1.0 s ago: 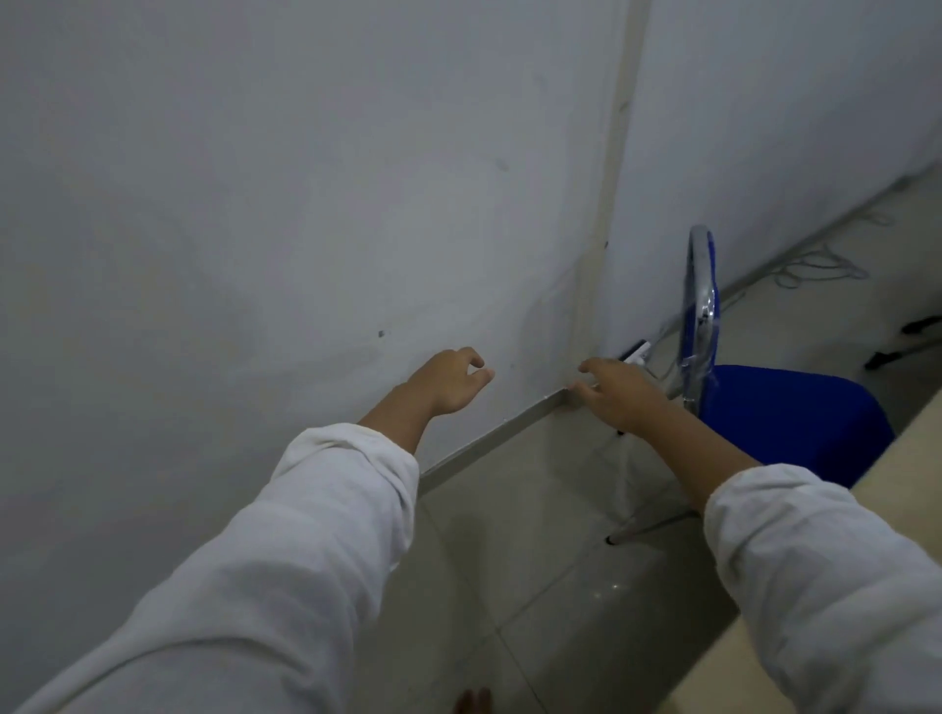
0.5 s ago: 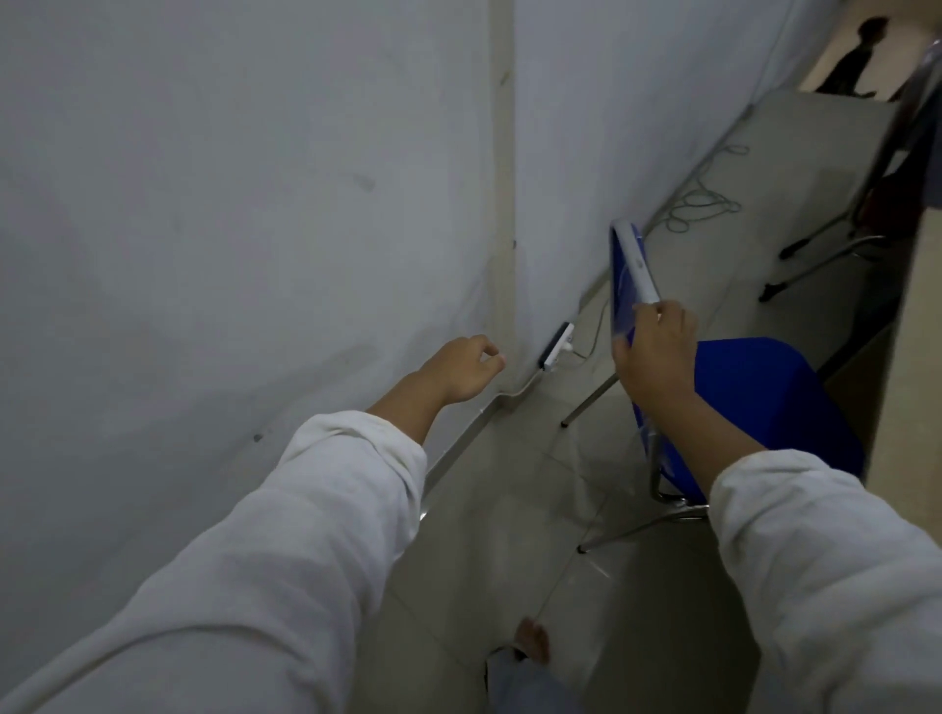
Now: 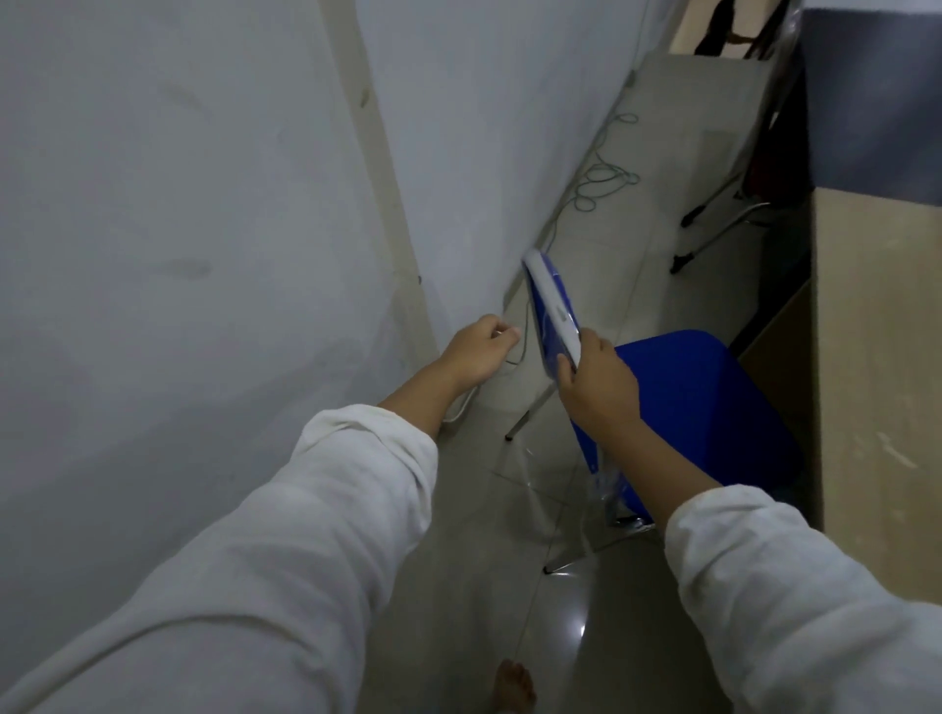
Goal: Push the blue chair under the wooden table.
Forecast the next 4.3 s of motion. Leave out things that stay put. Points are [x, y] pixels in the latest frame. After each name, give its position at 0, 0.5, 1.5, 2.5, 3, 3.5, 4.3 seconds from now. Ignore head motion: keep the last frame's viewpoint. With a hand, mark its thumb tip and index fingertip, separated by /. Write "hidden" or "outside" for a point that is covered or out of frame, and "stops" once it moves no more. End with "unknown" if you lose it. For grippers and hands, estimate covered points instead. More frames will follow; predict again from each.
blue chair with metal frame: [636, 395] [630, 375] [685, 380] [725, 352] [747, 336] [771, 327] [761, 353]
left hand: [518, 325]/[513, 329] [565, 286]/[545, 278] [678, 285]/[651, 271] [756, 285]/[764, 281] [800, 272]/[791, 275] [826, 265]/[819, 268] [910, 322]/[907, 319]
right hand: [561, 353]/[580, 336] [571, 371]/[584, 342] [642, 376]/[658, 367] [779, 365]/[737, 386] [816, 359]/[766, 374] [842, 355]/[797, 373] outside

